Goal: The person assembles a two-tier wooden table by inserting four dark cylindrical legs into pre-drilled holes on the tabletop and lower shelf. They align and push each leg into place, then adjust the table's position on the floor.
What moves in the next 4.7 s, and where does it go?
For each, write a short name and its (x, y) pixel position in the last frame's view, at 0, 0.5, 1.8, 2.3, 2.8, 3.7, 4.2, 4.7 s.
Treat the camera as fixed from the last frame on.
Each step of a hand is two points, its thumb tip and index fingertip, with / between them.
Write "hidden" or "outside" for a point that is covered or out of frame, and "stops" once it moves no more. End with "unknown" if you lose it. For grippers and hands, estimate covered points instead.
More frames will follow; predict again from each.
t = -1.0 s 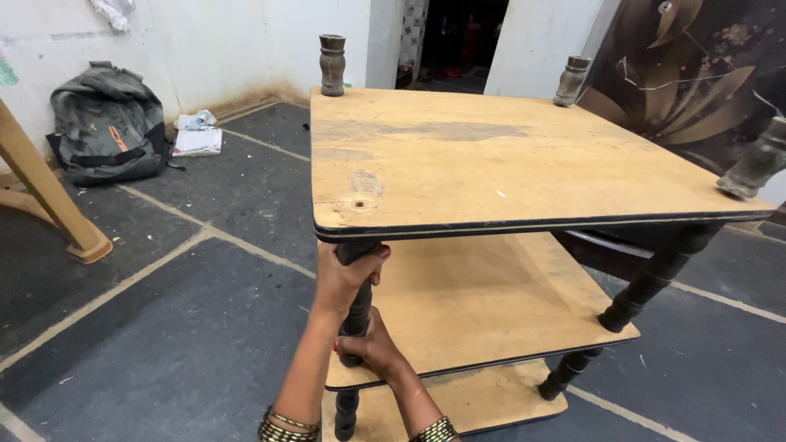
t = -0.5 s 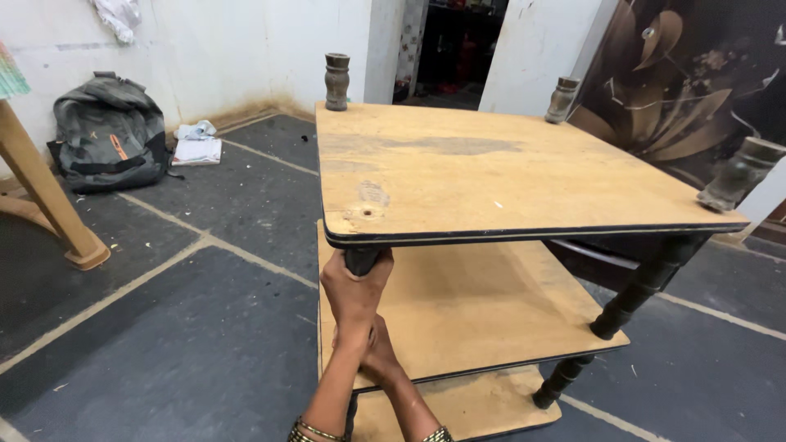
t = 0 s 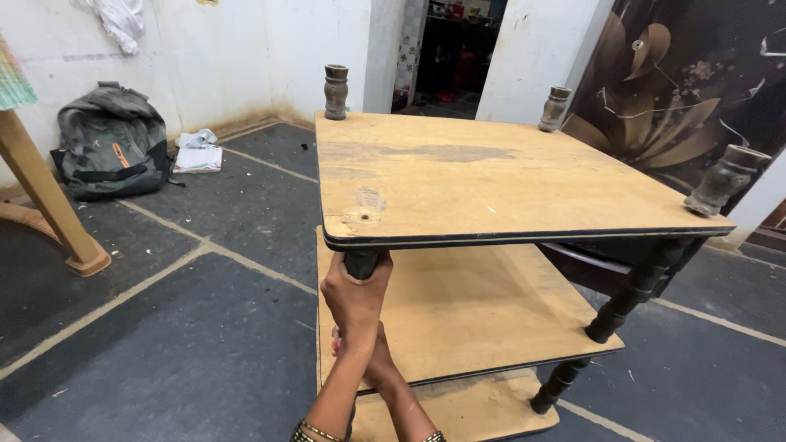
left hand: (385, 248)/(364, 245) (381, 261)/(359, 247) (385, 270)/(368, 253) (385, 269)/(368, 252) (386, 269)/(367, 250) (383, 249)/(381, 253) (373, 256)/(380, 253) (315, 244)/(374, 238)

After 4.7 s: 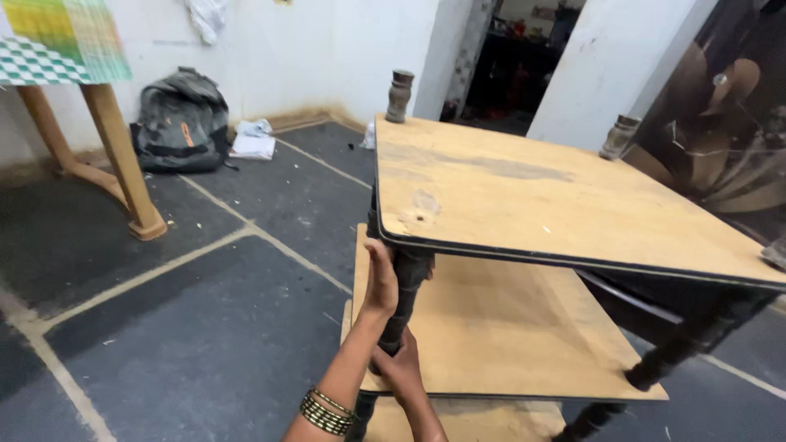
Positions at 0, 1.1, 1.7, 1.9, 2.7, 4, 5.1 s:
wooden tiered table: (538, 231) (538, 231) (538, 231) (538, 231) (538, 231) (551, 230) (613, 250)
dark turned table leg: (400, 313) (398, 313) (394, 316) (394, 318) (398, 312) (434, 309) (669, 398)
left hand: (370, 240)/(425, 243) (366, 231)/(427, 246) (431, 273)/(422, 267) (428, 294)/(419, 291) (419, 276)/(402, 274) (434, 302)/(434, 298) (686, 421)/(655, 370)
right hand: (366, 343)/(377, 325) (365, 340)/(377, 326) (372, 354)/(371, 328) (371, 355)/(372, 325) (366, 341)/(368, 323) (459, 369)/(451, 345) (653, 438)/(658, 401)

